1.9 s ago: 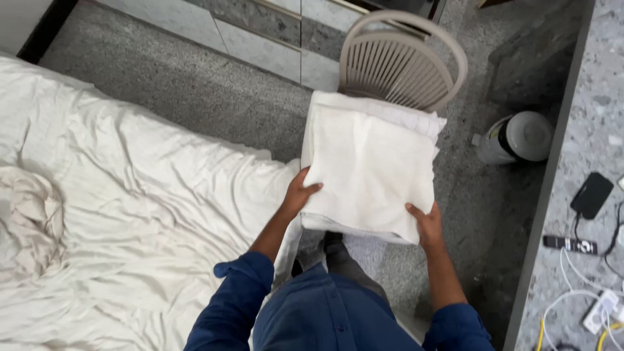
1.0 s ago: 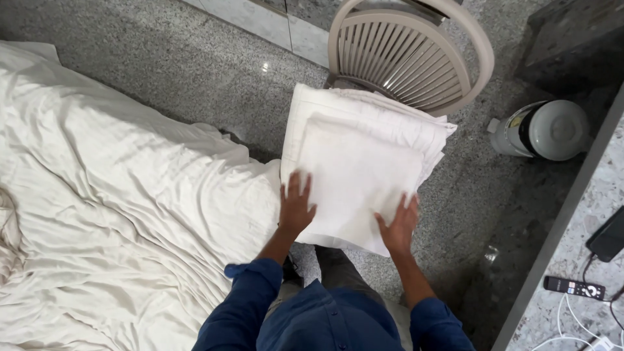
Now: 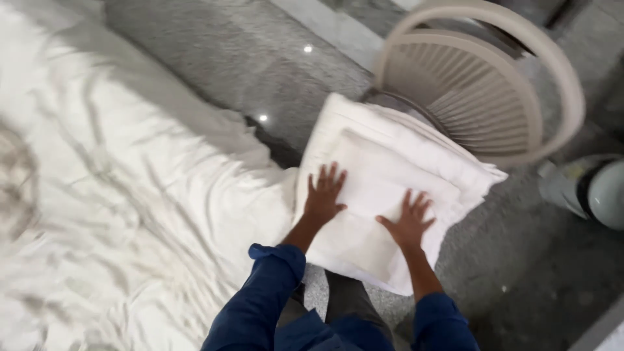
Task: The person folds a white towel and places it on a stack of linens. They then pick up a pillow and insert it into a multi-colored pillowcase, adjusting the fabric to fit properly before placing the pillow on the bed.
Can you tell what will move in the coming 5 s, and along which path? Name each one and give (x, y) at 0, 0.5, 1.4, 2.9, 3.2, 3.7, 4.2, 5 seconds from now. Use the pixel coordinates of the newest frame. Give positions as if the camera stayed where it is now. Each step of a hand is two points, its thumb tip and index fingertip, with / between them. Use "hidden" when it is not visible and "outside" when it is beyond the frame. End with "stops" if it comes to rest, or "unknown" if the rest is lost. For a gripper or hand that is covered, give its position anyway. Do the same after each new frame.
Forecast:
cream pillowcase: (15, 185) (15, 185) (15, 185) (15, 185) outside outside outside outside
left hand: (347, 209)/(344, 171) (195, 302)/(183, 283) outside (77, 327)/outside (101, 318)/(101, 338) (98, 322)/(96, 336) (67, 333)/(70, 336) outside
right hand: (375, 219)/(412, 190) (360, 211)/(373, 191) (210, 337)/(204, 310) outside outside outside outside outside

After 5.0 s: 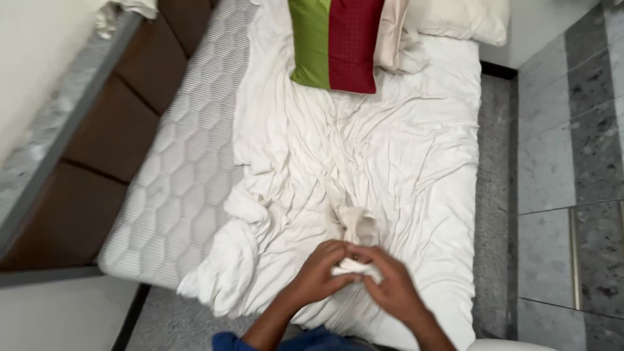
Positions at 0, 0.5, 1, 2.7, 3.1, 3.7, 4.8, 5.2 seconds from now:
cream pillowcase: (356, 239) (362, 291) (311, 273) (330, 109) (338, 121) (301, 191) (300, 196) (312, 185)
left hand: (358, 279)/(357, 256) (326, 302)/(312, 294) (296, 276)/(295, 258) unknown
right hand: (362, 279)/(350, 248) (419, 284)/(417, 273) (306, 260)/(315, 251) (489, 81)/(481, 77) (517, 168)/(503, 160) (350, 294)/(346, 285) (372, 240)/(375, 237) (384, 173)/(387, 173)

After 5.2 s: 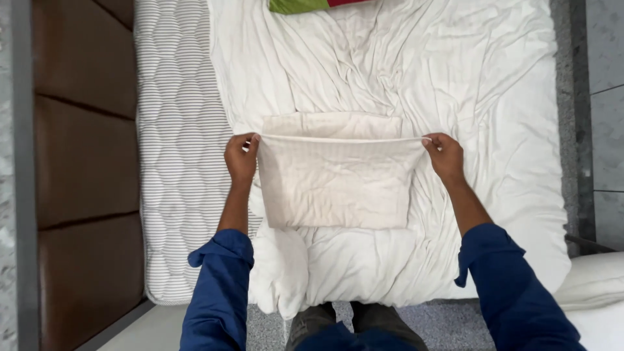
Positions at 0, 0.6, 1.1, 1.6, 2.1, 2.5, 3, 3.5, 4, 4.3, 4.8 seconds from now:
cream pillowcase: (336, 174) (342, 162) (340, 199) (314, 282) (294, 319) outside outside (166, 338) (280, 322) (296, 320) outside
left hand: (259, 137)/(256, 137) (287, 123)/(279, 102) (363, 275)/(361, 272) outside outside outside outside unknown
right hand: (425, 140)/(427, 138) (396, 127)/(398, 121) (371, 263)/(375, 257) (344, 331)/(338, 321) (351, 293)/(346, 287) (365, 279)/(364, 275) (372, 257)/(372, 251) (471, 310)/(468, 303) (419, 227)/(419, 227) (373, 280)/(377, 269) outside/(297, 338)

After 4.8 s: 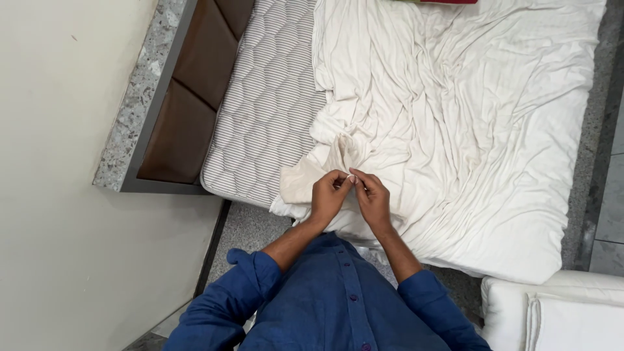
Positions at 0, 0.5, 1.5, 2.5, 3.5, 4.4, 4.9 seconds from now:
cream pillowcase: (327, 174) (332, 176) (443, 114) (381, 192) (425, 194) (509, 182) (426, 222)
left hand: (352, 178)/(350, 181) (349, 182)/(358, 171) (370, 67)/(365, 59) (320, 211)/(316, 210) (360, 222)/(361, 215) (432, 166)/(435, 159) (367, 259)/(369, 256)
right hand: (355, 180)/(353, 168) (367, 191)/(366, 180) (562, 119)/(565, 109) (417, 241)/(417, 238) (466, 256)/(465, 252) (615, 199)/(617, 192) (477, 283)/(471, 276)

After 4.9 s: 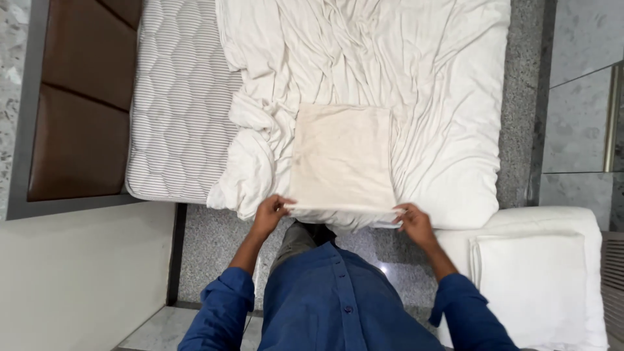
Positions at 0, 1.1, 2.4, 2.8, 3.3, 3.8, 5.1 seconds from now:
cream pillowcase: (343, 161) (345, 143) (383, 165) (385, 175) (378, 196) (368, 170) (365, 180)
left hand: (288, 207)/(289, 204) (301, 122)/(300, 120) (367, 182)/(351, 179) (379, 220)/(371, 224) (370, 239)/(371, 237) (349, 199)/(356, 189) (357, 163)/(353, 165)
right hand: (400, 213)/(395, 208) (392, 119)/(393, 118) (385, 213)/(385, 202) (425, 208)/(437, 196) (417, 223)/(424, 220) (410, 165)/(408, 163) (387, 165)/(394, 168)

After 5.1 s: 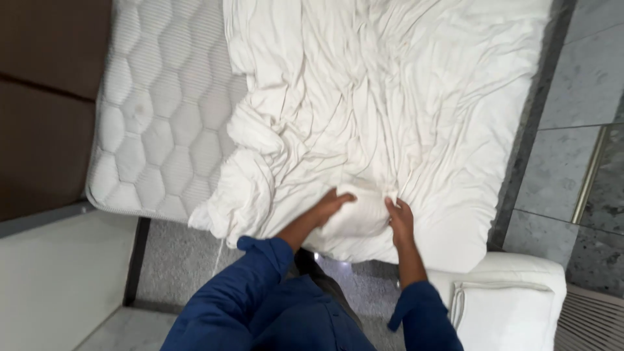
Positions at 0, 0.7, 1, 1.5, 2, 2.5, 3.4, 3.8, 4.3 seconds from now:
cream pillowcase: (359, 210) (378, 252) (384, 281) (423, 319) (449, 306) (476, 342) (503, 338) (492, 331) (492, 331)
left hand: (353, 195)/(347, 190) (379, 247)/(398, 259) (419, 285)/(424, 296) (477, 340)/(482, 309) (517, 309)/(506, 299) (527, 339)/(541, 324) outside (533, 350)/(559, 342) (526, 329)/(555, 313)
right hand: (385, 198)/(392, 197) (443, 267)/(422, 244) (447, 323)/(442, 306) outside outside outside outside outside outside

